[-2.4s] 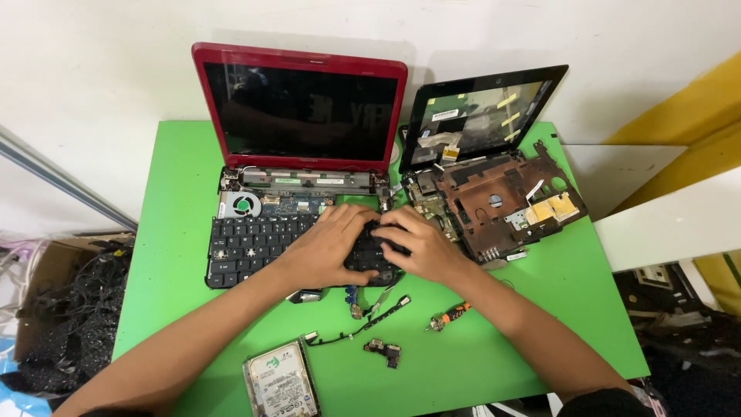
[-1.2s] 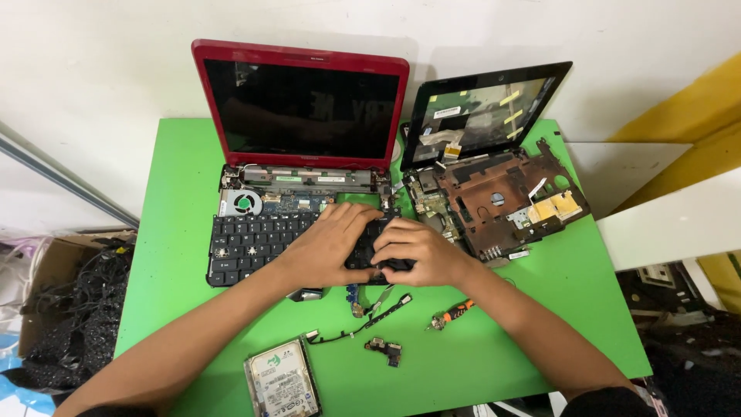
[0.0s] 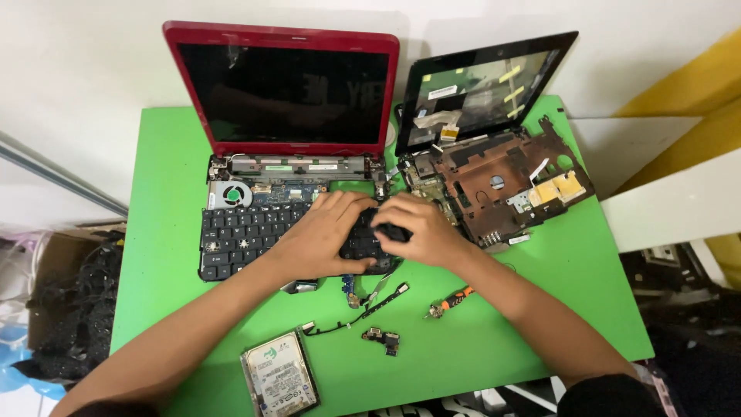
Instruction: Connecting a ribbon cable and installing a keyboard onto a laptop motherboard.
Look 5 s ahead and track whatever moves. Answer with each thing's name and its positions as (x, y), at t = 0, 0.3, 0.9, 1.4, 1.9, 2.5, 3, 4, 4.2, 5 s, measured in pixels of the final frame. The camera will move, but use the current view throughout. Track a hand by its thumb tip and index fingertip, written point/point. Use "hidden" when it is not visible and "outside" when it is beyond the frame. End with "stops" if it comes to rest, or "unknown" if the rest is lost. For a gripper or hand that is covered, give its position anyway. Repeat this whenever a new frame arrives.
black laptop keyboard: (298, 241) (297, 240) (299, 241) (297, 240) (299, 239) (303, 239) (319, 242) (310, 240) stops
small black cleaning pad: (393, 233) (395, 223) (395, 219) (404, 209) (399, 216) (403, 211) (401, 215) (393, 215) (391, 215) (391, 221)
left hand: (373, 265)/(375, 207) (372, 265)/(375, 206) (373, 264)/(375, 206) (373, 264)/(371, 218) (374, 264)/(368, 204) (378, 268)/(373, 199) (396, 265)/(390, 201) (368, 255)/(360, 223) stops
right hand: (377, 232)/(374, 225) (383, 219)/(377, 212) (381, 215)/(378, 208) (390, 200)/(387, 195) (384, 209)/(378, 203) (387, 202)/(382, 196) (392, 210)/(388, 202) (382, 208)/(377, 201) (381, 210)/(382, 200) (378, 215)/(383, 207)

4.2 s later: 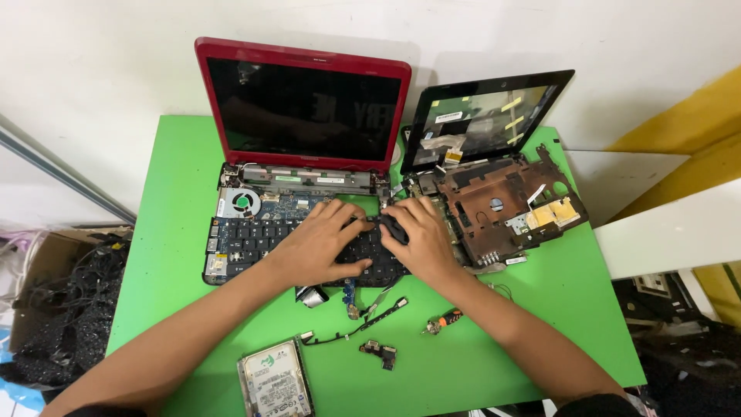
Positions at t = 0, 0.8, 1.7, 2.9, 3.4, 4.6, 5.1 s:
small black cleaning pad: (394, 229) (393, 235) (394, 236) (393, 271) (393, 271) (387, 261) (388, 263)
right hand: (384, 224)/(385, 214) (380, 229)/(386, 222) (384, 231)/(388, 226) (383, 270)/(388, 269) (383, 271)/(386, 269) (376, 263)/(373, 255) (372, 264)/(371, 260)

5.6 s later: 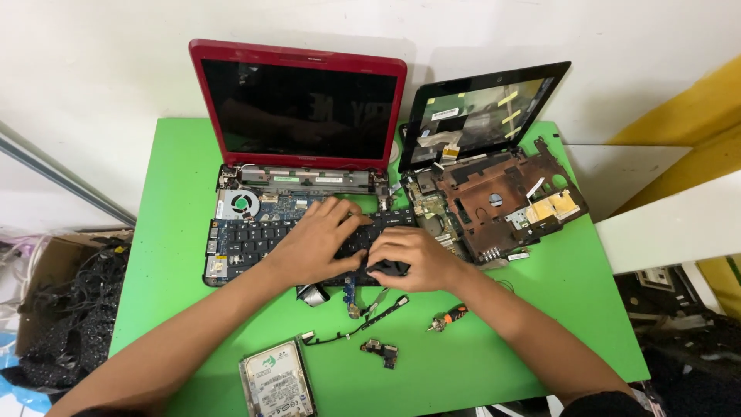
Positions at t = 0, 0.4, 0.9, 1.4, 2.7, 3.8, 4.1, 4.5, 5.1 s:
small black cleaning pad: (389, 268) (389, 252) (391, 275) (385, 261) (391, 262) (393, 263) (394, 262) (388, 260) (388, 255)
left hand: (364, 255)/(362, 229) (364, 253)/(363, 229) (357, 239)/(363, 230) stops
right hand: (370, 270)/(368, 267) (374, 249)/(371, 245) (372, 274)/(370, 273) (369, 258)/(369, 255) (379, 255)/(370, 254) (376, 266)/(366, 268) (376, 268)/(367, 270) (373, 259)/(366, 259) (374, 252)/(367, 250)

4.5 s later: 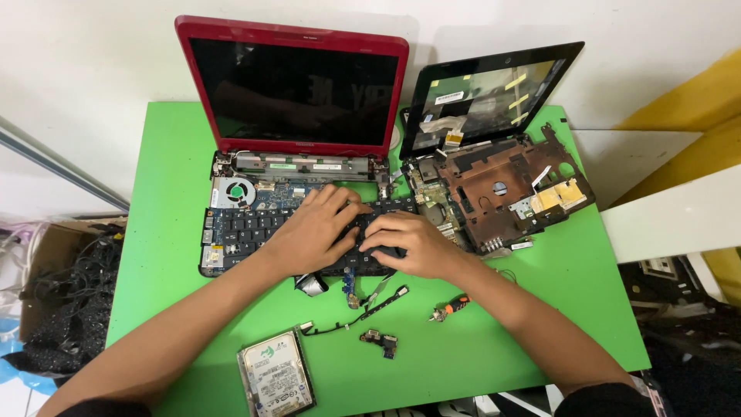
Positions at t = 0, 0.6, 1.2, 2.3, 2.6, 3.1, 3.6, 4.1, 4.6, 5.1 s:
small black cleaning pad: (388, 250) (388, 245) (388, 242) (390, 244) (388, 241) (390, 241) (387, 229) (387, 231) (385, 236) (389, 228)
right hand: (373, 249)/(365, 249) (373, 242)/(366, 240) (375, 237)/(368, 235) (373, 236)/(362, 236) (372, 237)/(363, 232) (376, 235)/(369, 231) (377, 226)/(369, 214) (375, 227)/(368, 218) (371, 234)/(366, 225) (375, 222)/(369, 214)

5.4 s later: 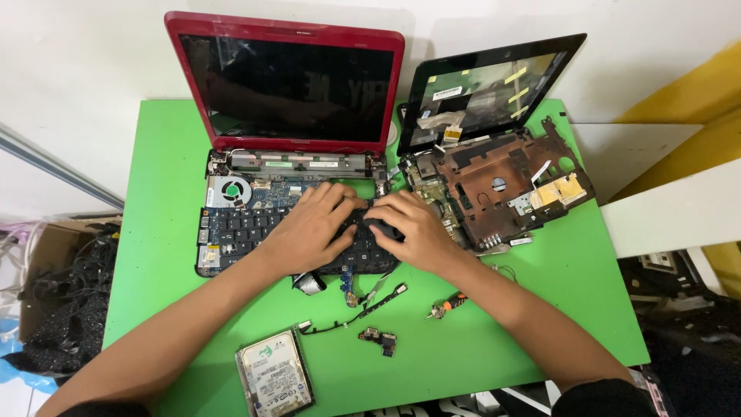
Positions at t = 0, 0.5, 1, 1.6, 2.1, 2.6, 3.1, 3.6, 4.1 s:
small black cleaning pad: (387, 229) (387, 229) (388, 225) (388, 228) (389, 223) (380, 222) (377, 221) (378, 225) (373, 218)
right hand: (372, 227)/(368, 217) (372, 224)/(368, 216) (376, 218)/(369, 208) (372, 224)/(369, 214) (375, 214)/(368, 207) (368, 219)/(365, 209) (368, 213)/(363, 206) (368, 219)/(362, 212) (367, 208)/(364, 202)

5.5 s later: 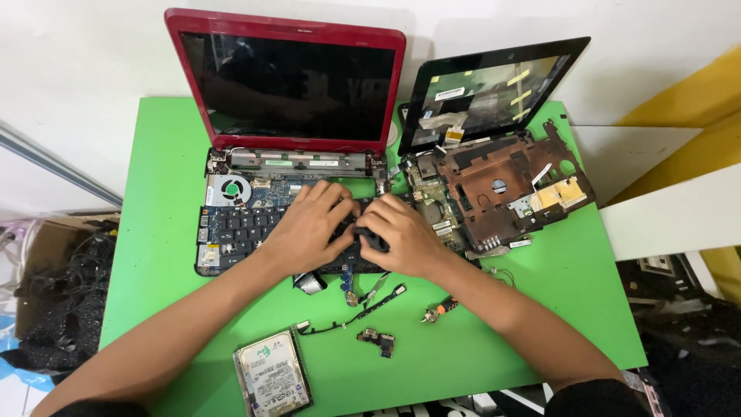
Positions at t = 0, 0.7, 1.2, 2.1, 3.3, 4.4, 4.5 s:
black laptop keyboard: (316, 239) (317, 239) (316, 238) (318, 239) (312, 230) (329, 231) (329, 230)
small black cleaning pad: (372, 239) (376, 237) (376, 233) (376, 235) (390, 218) (381, 246) (381, 238)
left hand: (354, 227)/(346, 221) (355, 227)/(344, 216) (354, 227)/(350, 217) (355, 226)/(356, 214) (348, 267)/(355, 197) (362, 268)/(365, 202) (362, 266)/(364, 203)
right hand: (360, 236)/(361, 229) (362, 232)/(364, 225) (363, 228)/(365, 222) (361, 230)/(367, 223) (378, 218)/(381, 207) (366, 243)/(369, 239) (368, 234)/(370, 228)

